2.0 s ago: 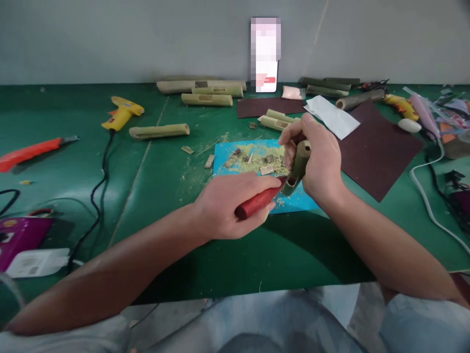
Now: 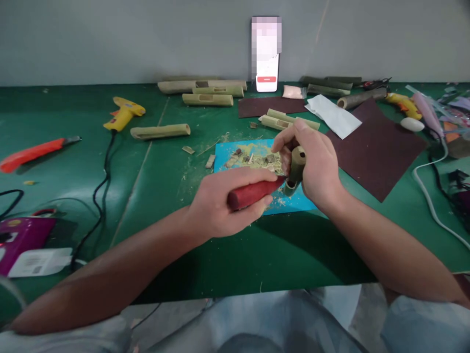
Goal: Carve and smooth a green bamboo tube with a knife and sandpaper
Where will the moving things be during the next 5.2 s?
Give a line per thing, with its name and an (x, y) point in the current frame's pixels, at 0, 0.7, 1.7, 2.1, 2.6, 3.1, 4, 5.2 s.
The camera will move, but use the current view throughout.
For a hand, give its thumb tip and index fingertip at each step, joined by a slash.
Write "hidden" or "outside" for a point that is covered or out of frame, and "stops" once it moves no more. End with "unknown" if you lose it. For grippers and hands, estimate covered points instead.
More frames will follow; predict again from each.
red-handled carving knife: (256, 192) (259, 196) (262, 207) (268, 199) (266, 200) (255, 209) stops
green bamboo tube with a cut slot: (296, 170) (298, 168) (300, 168) (305, 167) (309, 170) (309, 172) (306, 173) (302, 176)
left hand: (269, 195)/(276, 181) (268, 201)/(279, 186) (265, 209)/(282, 195) (264, 210)/(281, 200) (263, 207)/(277, 202) (265, 215)/(278, 199) (266, 226)/(276, 206) (266, 207)/(277, 203)
right hand: (304, 102)/(283, 153) (307, 102)/(284, 152) (321, 98)/(286, 149) (328, 97)/(298, 137) (330, 95)/(317, 123) (346, 79)/(307, 129) (323, 92)/(286, 151) (310, 98)/(285, 154)

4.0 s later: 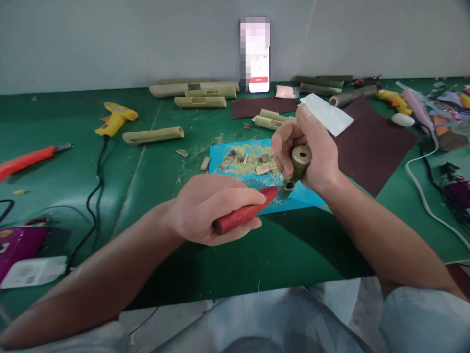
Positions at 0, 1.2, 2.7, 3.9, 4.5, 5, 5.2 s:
red-handled carving knife: (248, 211) (251, 209) (250, 207) (252, 210) (248, 205) (249, 184) (245, 187)
left hand: (260, 224)/(268, 203) (260, 206)/(270, 202) (259, 207)/(273, 202) (259, 209)/(270, 202) (257, 206)/(270, 199) (248, 176)/(252, 176) (247, 185)/(252, 180)
right hand: (307, 90)/(276, 149) (295, 97)/(275, 153) (282, 109)/(266, 159) (284, 109)/(270, 160) (287, 106)/(271, 159) (297, 105)/(270, 156) (299, 106)/(273, 157)

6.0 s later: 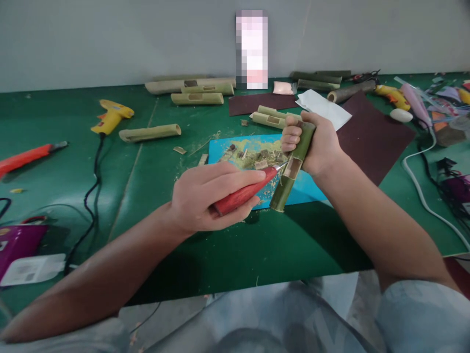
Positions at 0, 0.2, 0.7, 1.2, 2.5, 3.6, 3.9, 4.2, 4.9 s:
red-handled carving knife: (246, 192) (246, 190) (257, 184) (260, 187) (248, 192) (248, 181) (264, 225) (266, 213) (259, 203)
left hand: (255, 196)/(269, 180) (254, 197)/(268, 178) (252, 195)/(267, 193) (256, 199)/(266, 195) (258, 195)/(269, 187) (258, 182)/(261, 176) (275, 221)/(282, 207) (273, 219)/(280, 206) (265, 205)/(267, 194)
right hand: (299, 107)/(296, 116) (297, 108)/(295, 117) (298, 108)/(295, 116) (300, 97)/(294, 117) (293, 96)/(275, 131) (300, 92)/(275, 132) (305, 88)/(276, 143) (316, 88)/(279, 140) (287, 124)/(281, 135)

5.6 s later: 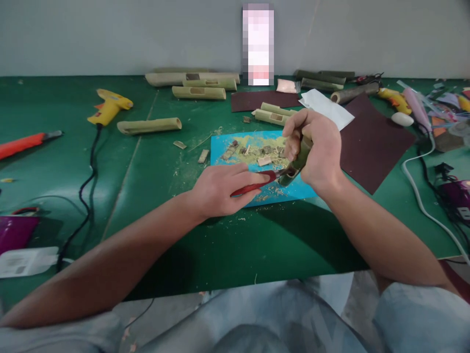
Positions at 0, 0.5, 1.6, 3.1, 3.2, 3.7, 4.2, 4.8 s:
red-handled carving knife: (256, 185) (253, 174) (262, 192) (261, 196) (262, 197) (271, 196) (262, 193) (265, 194)
left hand: (256, 189)/(265, 180) (256, 172)/(260, 170) (261, 199)/(273, 185) (265, 202)/(269, 198) (265, 203)/(267, 203) (273, 203)/(282, 186) (265, 200)/(277, 184) (272, 201)/(281, 182)
right hand: (297, 124)/(290, 136) (302, 112)/(294, 137) (288, 107)/(298, 154) (295, 104)/(295, 150) (294, 105)/(295, 150) (308, 98)/(302, 147) (289, 105)/(294, 151) (309, 92)/(296, 154)

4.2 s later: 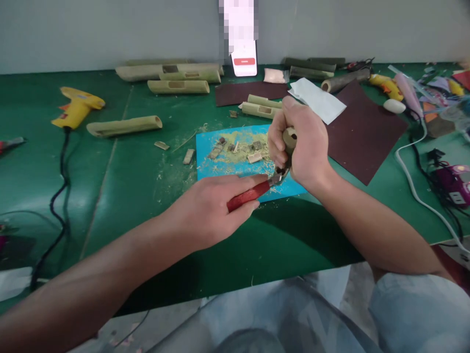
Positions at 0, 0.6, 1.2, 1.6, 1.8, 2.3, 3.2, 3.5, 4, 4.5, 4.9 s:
red-handled carving knife: (252, 193) (256, 194) (254, 184) (254, 183) (248, 183) (247, 181) (240, 184) (236, 186) (237, 193) (246, 192) (246, 196)
left hand: (255, 200)/(268, 182) (263, 200)/(272, 179) (260, 188)/(268, 173) (258, 190)/(266, 173) (253, 191)/(260, 168) (261, 190)/(261, 166) (255, 187)/(263, 167) (257, 193)/(262, 166) (257, 195)/(265, 174) (260, 197)/(271, 181) (258, 200)/(273, 186)
right hand: (271, 93)/(282, 146) (292, 76)/(284, 149) (290, 77)/(286, 139) (302, 72)/(291, 136) (307, 69)/(293, 136) (312, 63)/(286, 140) (287, 83)/(280, 143) (277, 116)/(275, 133) (280, 121)/(276, 135) (281, 123)/(277, 136) (272, 125)/(275, 146)

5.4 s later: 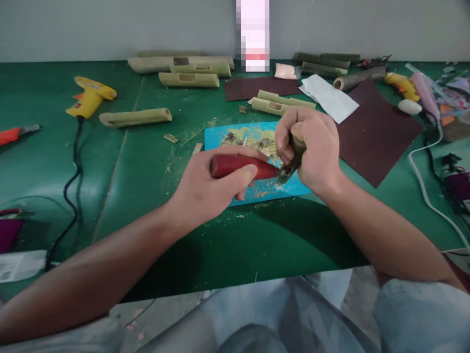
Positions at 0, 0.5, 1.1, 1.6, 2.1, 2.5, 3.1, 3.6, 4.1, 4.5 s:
red-handled carving knife: (246, 166) (244, 166) (253, 180) (254, 188) (264, 197) (253, 174) (258, 180) (255, 177) (255, 192) (258, 188)
left hand: (256, 168)/(268, 160) (261, 166)/(259, 159) (260, 182)/(273, 173) (259, 195)/(275, 176) (269, 204)/(281, 177) (260, 179)/(270, 166) (248, 186)/(268, 173) (257, 195)/(274, 178) (260, 190)/(275, 169) (261, 192)/(278, 172)
right hand: (280, 125)/(284, 145) (286, 112)/(291, 142) (294, 120)/(302, 142) (297, 118)/(305, 140) (302, 111)/(311, 136) (297, 102)/(308, 134) (293, 115)/(302, 140) (298, 124)/(298, 138) (313, 91)/(310, 140) (319, 84)/(305, 139)

